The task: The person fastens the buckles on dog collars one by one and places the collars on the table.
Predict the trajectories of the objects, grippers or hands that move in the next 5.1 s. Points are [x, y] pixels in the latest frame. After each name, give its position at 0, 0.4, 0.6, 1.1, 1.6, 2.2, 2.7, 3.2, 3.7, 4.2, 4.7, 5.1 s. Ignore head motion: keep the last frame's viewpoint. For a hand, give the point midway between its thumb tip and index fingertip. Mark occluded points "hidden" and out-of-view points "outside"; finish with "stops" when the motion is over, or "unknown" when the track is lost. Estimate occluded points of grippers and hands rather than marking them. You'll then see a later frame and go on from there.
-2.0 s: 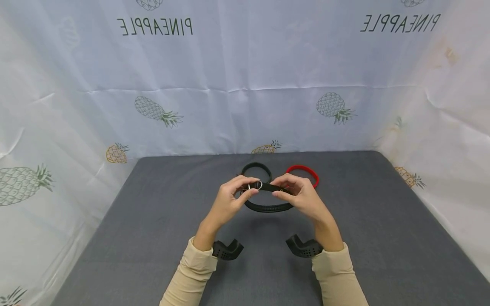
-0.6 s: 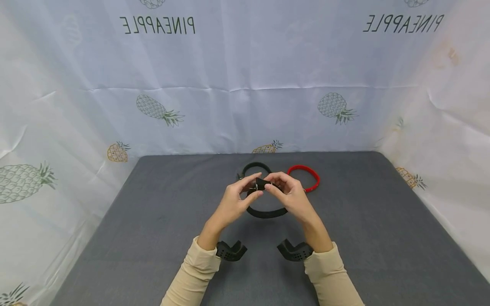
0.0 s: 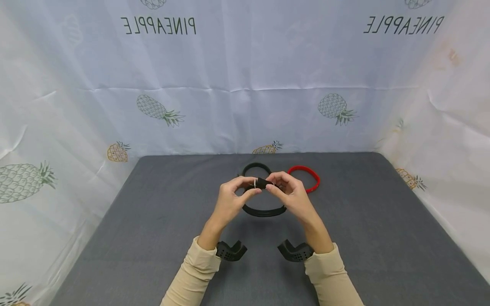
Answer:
left hand: [259, 189] [259, 190] [259, 191] [261, 193] [259, 188] [260, 191] [259, 190] [254, 186] [244, 179] [241, 175] [260, 189] [260, 188]
right hand: [267, 185] [267, 188] [265, 189] [262, 191] [265, 189] [260, 192] [260, 192] [261, 190] [265, 188] [266, 188] [262, 186] [262, 186]

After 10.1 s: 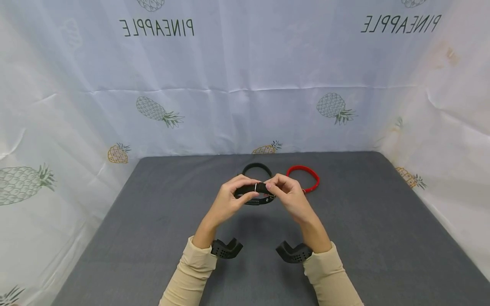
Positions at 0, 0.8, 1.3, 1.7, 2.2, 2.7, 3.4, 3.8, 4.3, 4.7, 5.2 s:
black dog collar: [256, 193] [255, 195] [255, 194] [255, 194] [252, 190] [252, 189] [250, 185] [245, 180] [234, 176] [223, 175] [219, 173]
left hand: [259, 191] [257, 189] [256, 189] [257, 190] [244, 179] [243, 178] [236, 175] [215, 172] [204, 172] [199, 171] [193, 170]
right hand: [267, 190] [267, 184] [267, 190] [266, 192] [267, 188] [270, 190] [270, 186] [260, 182] [242, 182] [228, 185] [220, 183]

